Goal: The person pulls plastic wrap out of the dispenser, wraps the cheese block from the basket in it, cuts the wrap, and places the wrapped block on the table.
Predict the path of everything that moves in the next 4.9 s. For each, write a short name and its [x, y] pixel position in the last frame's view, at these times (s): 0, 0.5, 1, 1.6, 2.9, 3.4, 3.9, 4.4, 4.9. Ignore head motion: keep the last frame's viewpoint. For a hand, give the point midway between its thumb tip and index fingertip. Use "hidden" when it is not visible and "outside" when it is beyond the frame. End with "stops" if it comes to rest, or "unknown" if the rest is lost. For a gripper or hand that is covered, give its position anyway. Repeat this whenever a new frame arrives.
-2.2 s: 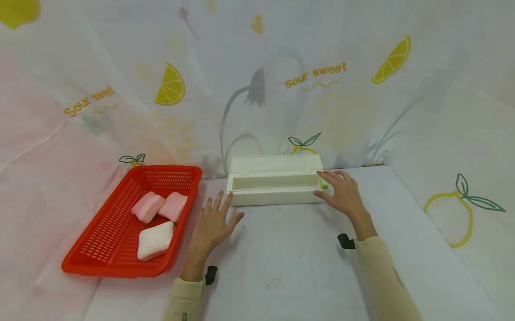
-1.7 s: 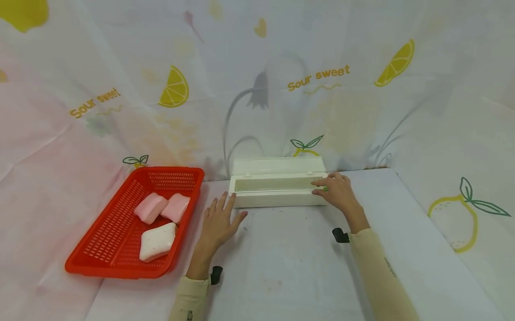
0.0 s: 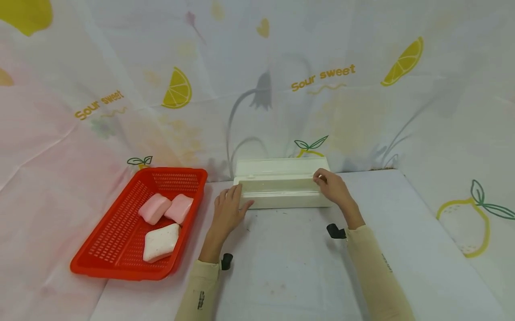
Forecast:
clear plastic wrap sheet: [281, 189] [285, 189] [288, 188] [288, 186] [284, 178] [287, 174] [289, 172] [290, 173] [288, 193]
left hand: [242, 194] [251, 186] [256, 188] [254, 186] [240, 171] [235, 163] [230, 157] [228, 159] [229, 202]
right hand: [311, 180] [312, 178] [315, 180] [319, 174] [319, 152] [331, 146] [345, 145] [350, 158] [351, 192]

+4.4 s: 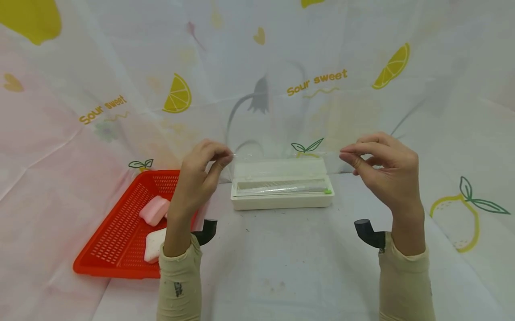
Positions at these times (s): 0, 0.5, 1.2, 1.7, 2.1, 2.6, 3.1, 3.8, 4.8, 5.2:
white cheese block: [154, 244] [154, 244] [154, 244] [154, 244] [154, 244] [154, 244] [154, 244] [154, 244] [164, 238] [162, 233]
clear plastic wrap sheet: [285, 171] [284, 190] [288, 242] [286, 245] stops
left hand: [226, 159] [227, 199] [244, 280] [248, 293] [244, 292] [245, 288] [192, 237] [156, 231] [159, 237] [154, 234]
right hand: [341, 156] [343, 188] [337, 284] [328, 293] [324, 292] stops

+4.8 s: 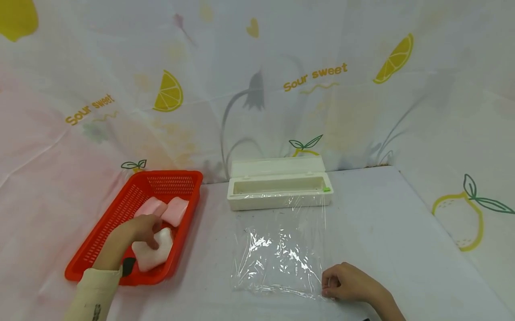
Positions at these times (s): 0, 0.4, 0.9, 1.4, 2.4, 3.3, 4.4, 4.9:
white cheese block: [153, 250] [150, 245] [163, 245] [192, 242] [263, 246] [280, 246] stops
left hand: [154, 241] [148, 238] [160, 237] [185, 239] [247, 239] [268, 241] [239, 291] [237, 284]

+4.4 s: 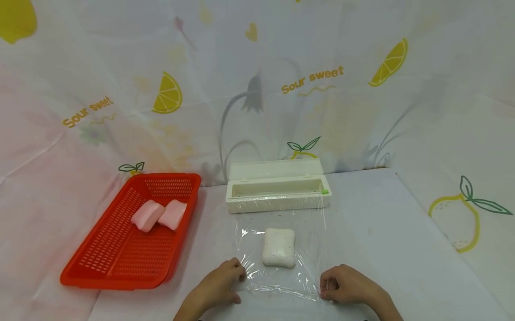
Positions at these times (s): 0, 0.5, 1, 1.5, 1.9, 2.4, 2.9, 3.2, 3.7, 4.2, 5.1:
white cheese block: [278, 247] [278, 247] [278, 247] [278, 247] [278, 247] [278, 247] [278, 247] [279, 245] [279, 241] [281, 231] [278, 213]
clear plastic wrap sheet: [281, 248] [281, 247] [281, 236] [281, 234] [281, 235] [281, 237] [280, 236] [280, 235] [279, 232] [280, 224] [280, 212]
left hand: [237, 294] [235, 287] [240, 263] [242, 245] [242, 243] [242, 245] [259, 256] [263, 259] [265, 249] [267, 229] [262, 204]
right hand: [319, 298] [322, 295] [319, 262] [320, 241] [317, 240] [318, 238] [299, 248] [288, 260] [286, 249] [285, 228] [285, 203]

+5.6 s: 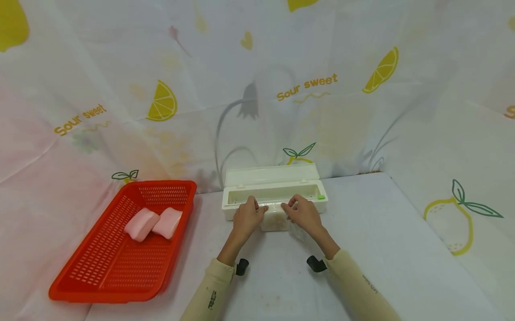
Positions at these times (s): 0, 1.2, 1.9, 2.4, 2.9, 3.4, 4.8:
left hand: [258, 209] [257, 208] [256, 207] [257, 208] [257, 208] [257, 209] [276, 199]
right hand: [281, 207] [297, 200] [308, 197] [310, 198] [310, 197] [309, 198] [314, 196]

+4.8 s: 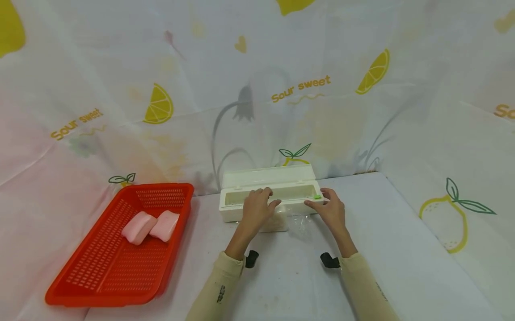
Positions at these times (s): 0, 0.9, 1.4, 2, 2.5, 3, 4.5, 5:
small green slide cutter: [318, 197] [313, 195] [297, 198] [221, 206] [222, 206] hidden [223, 207] [223, 207]
left hand: [272, 200] [315, 198] [295, 199] [217, 207] [220, 206] [233, 213] [261, 227] [254, 218]
right hand: [310, 196] [314, 197] [310, 198] [310, 197] [301, 201] [299, 205] [283, 214] [284, 222]

